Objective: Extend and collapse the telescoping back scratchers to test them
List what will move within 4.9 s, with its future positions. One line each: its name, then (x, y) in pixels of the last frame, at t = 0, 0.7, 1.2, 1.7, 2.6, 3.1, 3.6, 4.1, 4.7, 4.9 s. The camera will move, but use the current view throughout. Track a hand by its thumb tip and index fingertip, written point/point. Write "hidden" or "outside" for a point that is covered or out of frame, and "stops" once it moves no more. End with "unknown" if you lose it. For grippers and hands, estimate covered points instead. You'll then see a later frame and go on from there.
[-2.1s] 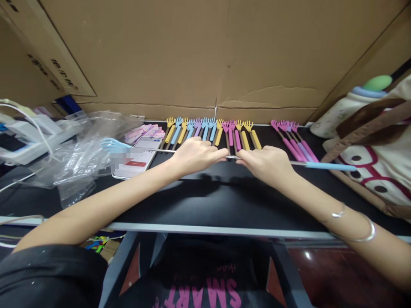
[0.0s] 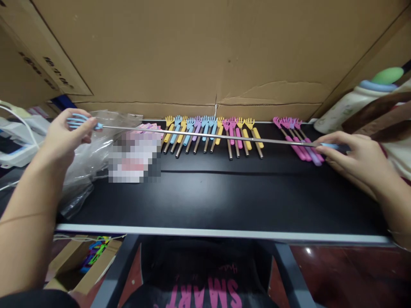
blue telescoping back scratcher: (215, 136) (217, 129) (215, 137) (225, 134) (224, 148) (220, 153) (227, 147) (222, 147) (227, 150) (227, 152)
left hand: (102, 122)/(88, 118) (90, 120)/(76, 112) (107, 125)/(94, 119) (122, 125)/(114, 117) (176, 154)/(169, 132) (194, 152)/(191, 135) (195, 146)/(195, 134) (193, 140)/(191, 140) (194, 148)/(195, 146) (194, 149)/(196, 146)
right hand: (316, 148)/(317, 146) (355, 125)/(361, 133) (341, 127)/(341, 140) (349, 127)/(332, 138) (282, 149)/(281, 157) (264, 158)/(263, 169) (266, 151)/(264, 163) (256, 153)/(255, 163) (260, 155)/(259, 156) (254, 157)/(252, 151)

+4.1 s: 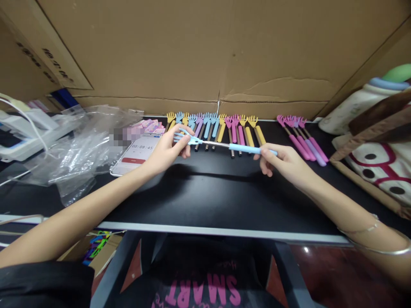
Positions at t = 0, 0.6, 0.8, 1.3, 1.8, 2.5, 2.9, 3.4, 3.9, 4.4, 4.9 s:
blue telescoping back scratcher: (225, 145) (229, 148) (230, 150) (228, 149) (237, 148) (230, 134) (223, 133) (224, 135) (227, 136) (234, 154) (233, 158)
left hand: (195, 136)/(193, 137) (195, 145)/(197, 143) (196, 146)/(197, 143) (211, 146)/(213, 150) (206, 143)/(201, 146) (133, 125)/(127, 127) (110, 120)/(104, 123) (113, 127)/(114, 126) (128, 128)/(127, 128) (198, 145)/(196, 151) (211, 154)/(211, 155)
right hand: (260, 151)/(258, 162) (264, 154)/(262, 154) (257, 156)/(255, 149) (236, 152)/(233, 152) (252, 150)/(261, 151) (327, 140)/(337, 143) (334, 145)/(341, 146) (327, 151)/(337, 147) (312, 142)/(321, 143) (244, 155)/(254, 158) (232, 157)/(241, 160)

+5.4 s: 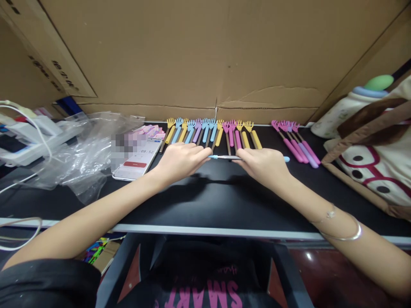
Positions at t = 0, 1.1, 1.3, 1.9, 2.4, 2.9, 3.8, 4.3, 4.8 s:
blue telescoping back scratcher: (232, 157) (226, 139) (221, 138) (233, 137) (233, 157) (226, 140) (220, 138) (232, 154) (231, 146)
left hand: (208, 156)/(203, 156) (120, 131)/(112, 133) (116, 129)/(107, 131) (139, 132)/(134, 137) (223, 155)/(211, 160) (173, 135)/(159, 136) (132, 130)/(120, 135) (213, 153)/(200, 155) (197, 144)/(180, 144)
right hand: (236, 158)/(245, 159) (326, 149)/(340, 150) (320, 151)/(331, 152) (320, 146)/(327, 147) (244, 156)/(245, 160) (274, 145)/(288, 149) (302, 146)/(313, 149) (244, 153)/(248, 157) (261, 148)/(273, 151)

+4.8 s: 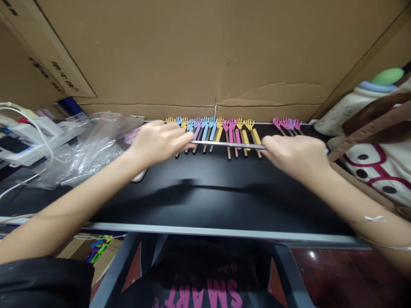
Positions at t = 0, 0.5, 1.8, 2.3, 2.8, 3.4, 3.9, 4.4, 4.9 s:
blue telescoping back scratcher: (230, 145) (229, 140) (222, 150) (224, 147) (225, 143) (223, 139) (223, 138) (218, 136) (216, 133)
left hand: (194, 144)/(178, 143) (127, 129)/(116, 136) (155, 147)/(143, 147) (145, 144)/(133, 144) (134, 141)/(122, 145) (121, 134)/(112, 139) (119, 131)/(115, 126) (108, 130)/(100, 120) (97, 122)/(86, 112)
right hand: (261, 147)/(274, 149) (329, 147)/(344, 150) (284, 155)/(302, 157) (301, 154)/(318, 157) (313, 152)/(332, 155) (326, 148)/(337, 152) (325, 147)/(329, 147) unknown

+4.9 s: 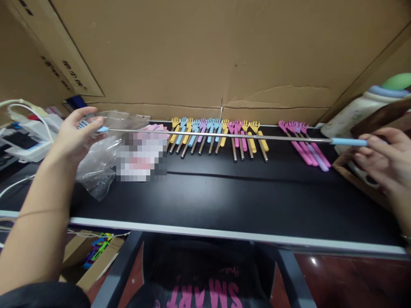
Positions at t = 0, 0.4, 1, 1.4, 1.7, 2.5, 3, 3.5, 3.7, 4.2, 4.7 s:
blue telescoping back scratcher: (223, 135) (225, 140) (219, 142) (219, 143) (221, 142) (227, 145) (226, 146) (227, 146) (230, 144) (238, 144) (236, 150)
left hand: (106, 121)/(95, 111) (102, 125)/(100, 115) (97, 127)/(88, 123) (97, 125)/(86, 126) (98, 123)/(86, 126) (98, 128)/(86, 121) (103, 130)/(91, 122) (106, 130)/(97, 123) (130, 125)/(125, 122) (137, 130)/(131, 115) (181, 140)/(181, 123)
right hand: (358, 141)/(373, 137) (345, 145)/(351, 141) (341, 146)/(342, 141) (338, 148)/(344, 145) (343, 146)/(349, 142) (348, 147)/(353, 141) (345, 146)/(349, 143) (342, 148)/(348, 144) (330, 147)/(333, 143) (339, 146)/(347, 140) (292, 146)/(293, 146)

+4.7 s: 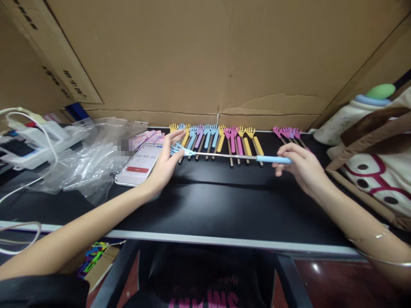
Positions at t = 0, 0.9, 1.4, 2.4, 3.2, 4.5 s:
blue telescoping back scratcher: (231, 156) (237, 160) (241, 161) (240, 170) (233, 169) (229, 179)
left hand: (178, 147)/(178, 131) (190, 164)/(192, 152) (191, 168)/(195, 154) (200, 178)/(205, 161) (196, 173)/(196, 159) (196, 184)/(199, 171)
right hand: (284, 152)/(286, 152) (275, 161)/(274, 160) (274, 161)/(272, 161) (266, 167)/(265, 166) (259, 177)/(256, 172) (257, 182)/(256, 179)

